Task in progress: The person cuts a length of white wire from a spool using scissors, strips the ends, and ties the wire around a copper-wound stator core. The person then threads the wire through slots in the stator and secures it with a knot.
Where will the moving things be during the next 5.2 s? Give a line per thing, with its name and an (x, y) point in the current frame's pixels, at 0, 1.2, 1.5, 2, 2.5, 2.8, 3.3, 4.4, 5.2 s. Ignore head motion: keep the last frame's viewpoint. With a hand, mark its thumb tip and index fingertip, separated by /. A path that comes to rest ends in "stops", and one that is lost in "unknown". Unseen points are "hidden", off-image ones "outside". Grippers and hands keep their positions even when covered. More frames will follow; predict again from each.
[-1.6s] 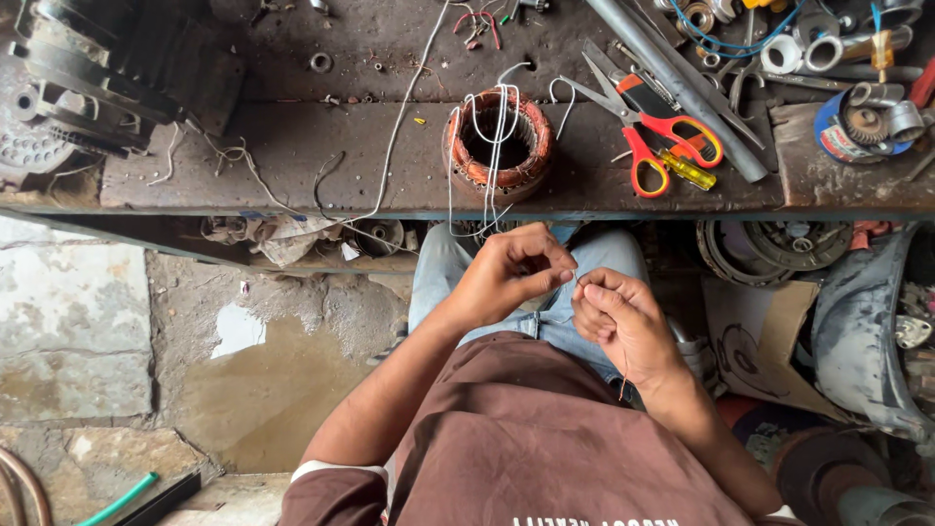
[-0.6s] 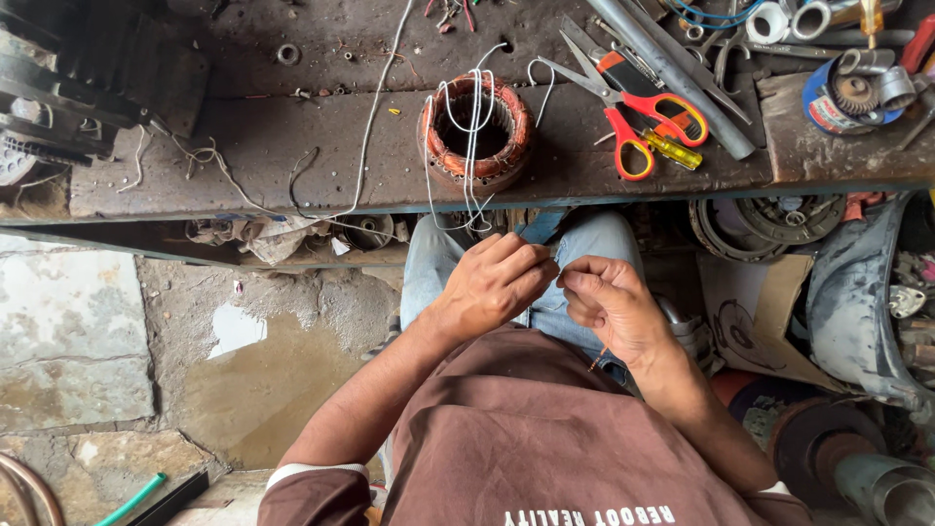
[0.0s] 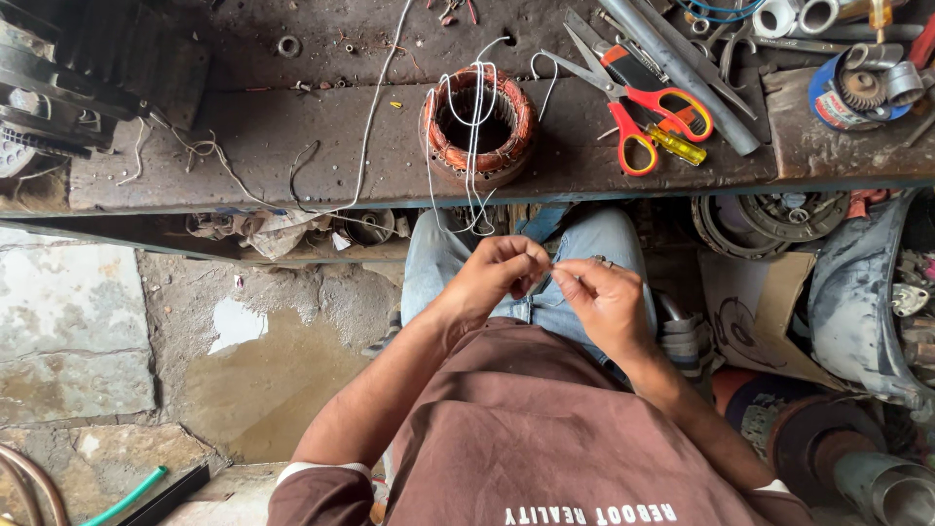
short twisted copper wire: (552, 269) (561, 262) (556, 256) (555, 262) (563, 279) (565, 287) (563, 293) (545, 291) (555, 289)
left hand: (538, 263)/(545, 267) (547, 263)/(542, 263) (544, 255)/(542, 256) (545, 264)/(542, 265) (555, 287)/(552, 280) (561, 292)/(554, 288) (559, 298)/(553, 297) (540, 297)/(539, 291) (547, 292)/(541, 286)
right hand: (556, 273)/(559, 267) (583, 259)/(576, 265) (575, 260)/(566, 264) (564, 268)/(568, 259) (562, 287)/(568, 283) (566, 292)/(565, 295) (563, 296)/(560, 301) (546, 298)/(546, 297) (562, 290)/(558, 294)

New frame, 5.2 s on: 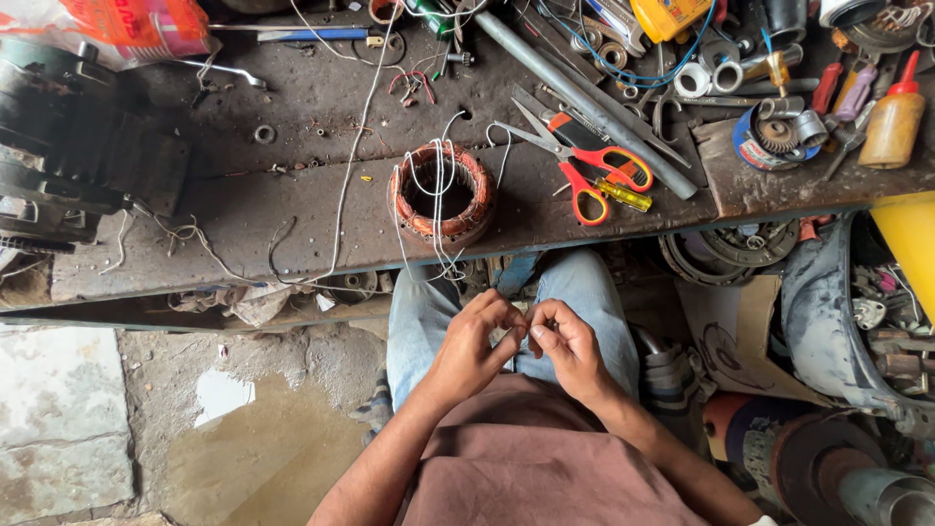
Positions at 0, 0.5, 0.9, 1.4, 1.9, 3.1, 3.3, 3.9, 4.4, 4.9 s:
white binding string: (440, 193) (440, 193) (436, 171) (273, 201) (442, 265) (455, 297) (455, 296) (525, 312) (544, 305) (581, 291)
short twisted copper wire: (529, 327) (518, 322) (545, 320) (554, 318) hidden (644, 306) (644, 303) hidden hidden hidden
left hand: (521, 331)/(515, 326) (504, 318)/(501, 315) (453, 197)/(419, 186) (233, 156)/(253, 165) (480, 321)/(483, 310) (179, 327)/(205, 341) (204, 313)/(228, 330) (507, 325)/(514, 331) (417, 331)/(429, 325) (398, 305)/(398, 272)
right hand: (537, 328)/(534, 331) (530, 325)/(523, 326) (544, 314)/(539, 317) (558, 308)/(551, 312) (553, 333)/(545, 339) (672, 268)/(670, 268) (676, 263)/(674, 267) (534, 321)/(527, 329) (668, 244)/(664, 258) (635, 257)/(632, 267)

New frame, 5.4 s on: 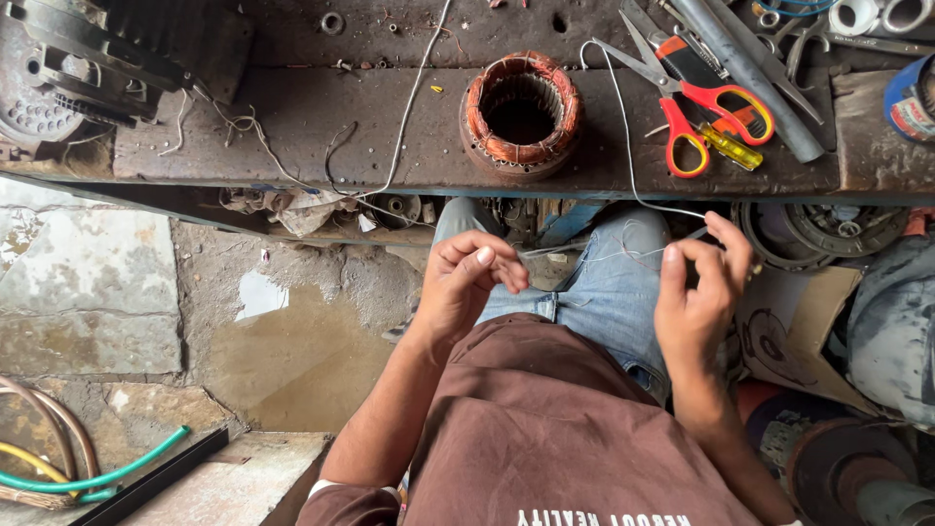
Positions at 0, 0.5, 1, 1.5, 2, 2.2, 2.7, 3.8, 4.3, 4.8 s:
white binding string: (621, 251) (581, 250) (560, 246) (576, 244) (513, 258) (469, 243) (417, 223) (456, 167) (422, 184) (454, 243)
short twisted copper wire: hidden hidden hidden hidden (694, 259) (750, 221) hidden hidden hidden hidden
left hand: (487, 249)/(506, 254) (537, 266)/(543, 272) (485, 245)/(480, 244) (478, 263)/(477, 257) (404, 256)/(408, 250) (347, 253)/(344, 245) (338, 187)/(323, 181) unknown
right hand: (667, 251)/(672, 253) (574, 300)/(565, 299) (626, 264)/(631, 257) (678, 255)/(683, 246) (739, 255)/(744, 249) (815, 235)/(817, 239) (670, 247)/(661, 241) (503, 234)/(506, 232) (435, 249)/(438, 251) (562, 289)/(558, 301)

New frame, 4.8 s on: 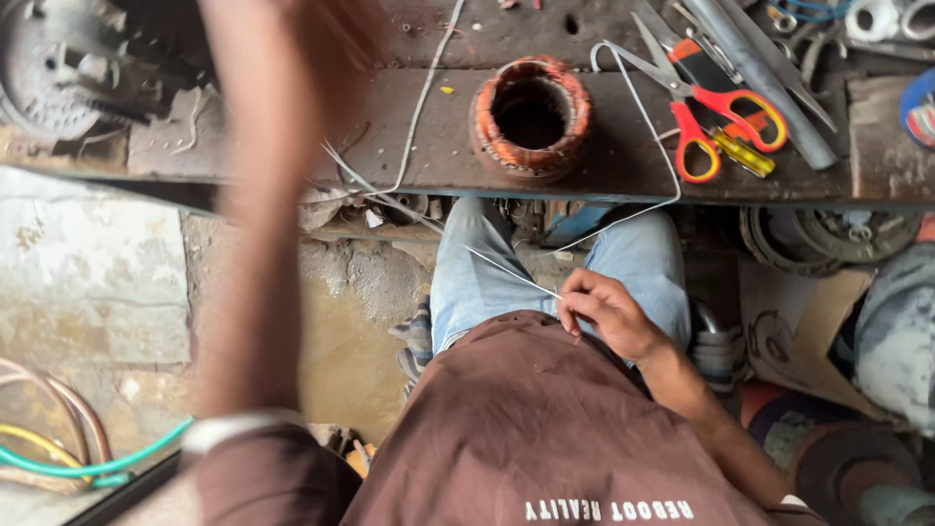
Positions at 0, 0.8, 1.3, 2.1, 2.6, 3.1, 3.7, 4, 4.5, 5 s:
white binding string: (460, 245) (456, 242) (531, 250) (474, 247) (484, 251) (489, 249) (494, 242) (491, 249) stops
short twisted copper wire: hidden (616, 316) (621, 321) (589, 274) (598, 277) (593, 277) (590, 275) (591, 278) stops
right hand: (571, 292)/(567, 304) (630, 281)/(624, 288) (631, 285)/(626, 293) (619, 268)/(619, 269) (606, 273)/(612, 272) (598, 275)/(607, 273) (593, 284)/(598, 279) (601, 279)/(592, 283) (611, 276)/(601, 272) (616, 270)/(607, 266)

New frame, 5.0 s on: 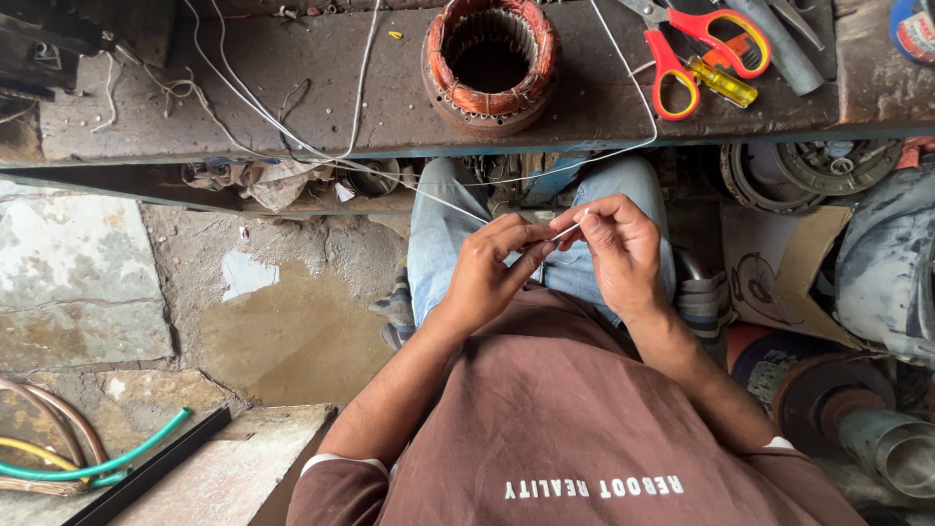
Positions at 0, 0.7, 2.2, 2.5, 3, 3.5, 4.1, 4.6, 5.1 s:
white binding string: (460, 209) (441, 201) (447, 196) (441, 199) (442, 202) (442, 203) (436, 205) stops
short twisted copper wire: (562, 234) (533, 198) (542, 230) stops
left hand: (550, 248)/(553, 234) (531, 246)/(530, 239) (530, 238)/(538, 219) (523, 229)/(527, 211) (525, 240)/(529, 213) (522, 241)/(533, 221) (518, 241)/(528, 219) (512, 240)/(521, 220) (509, 241)/(518, 223)
right hand: (589, 219)/(579, 217) (570, 221)/(560, 218) (558, 232)/(559, 223) (557, 227)/(557, 219) (547, 233)/(550, 224) (556, 235)/(560, 226) (563, 233)/(565, 225) (554, 229)/(558, 224) (570, 222)/(573, 219)

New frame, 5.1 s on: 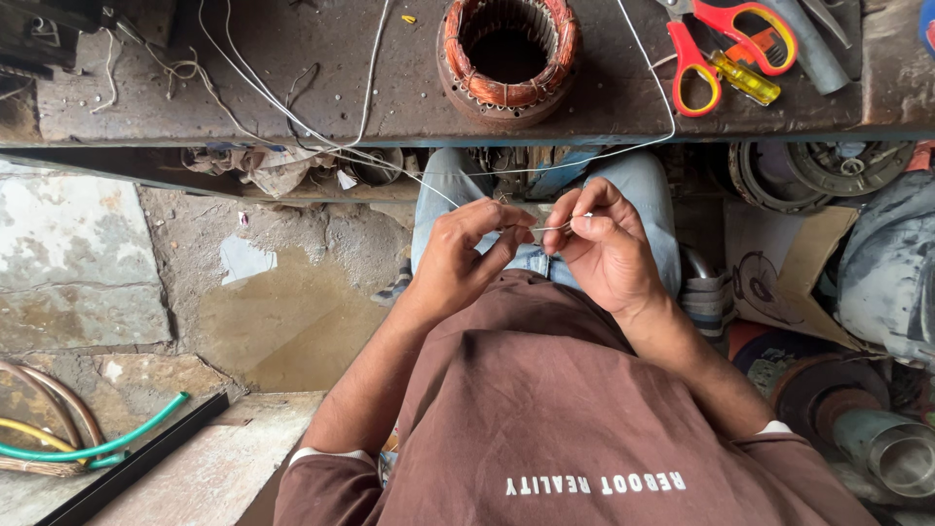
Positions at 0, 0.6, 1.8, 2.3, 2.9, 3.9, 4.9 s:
white binding string: (440, 194) (438, 194) (450, 188) (464, 185) (480, 178) (483, 187) (487, 179)
short twisted copper wire: (546, 228) (545, 234) (556, 252) (564, 225) (568, 212) (561, 185) (570, 201)
left hand: (518, 237)/(529, 220) (515, 233)/(526, 217) (572, 236)/(571, 216) (559, 233)/(569, 210) (563, 222)/(564, 207) (568, 222)/(561, 219) (560, 203)/(567, 205)
right hand: (581, 219)/(585, 216) (567, 236)/(568, 229) (560, 247)/(552, 240) (579, 220)/(569, 216) (588, 205)/(582, 202) (589, 214)/(601, 205) (578, 212)/(600, 211)

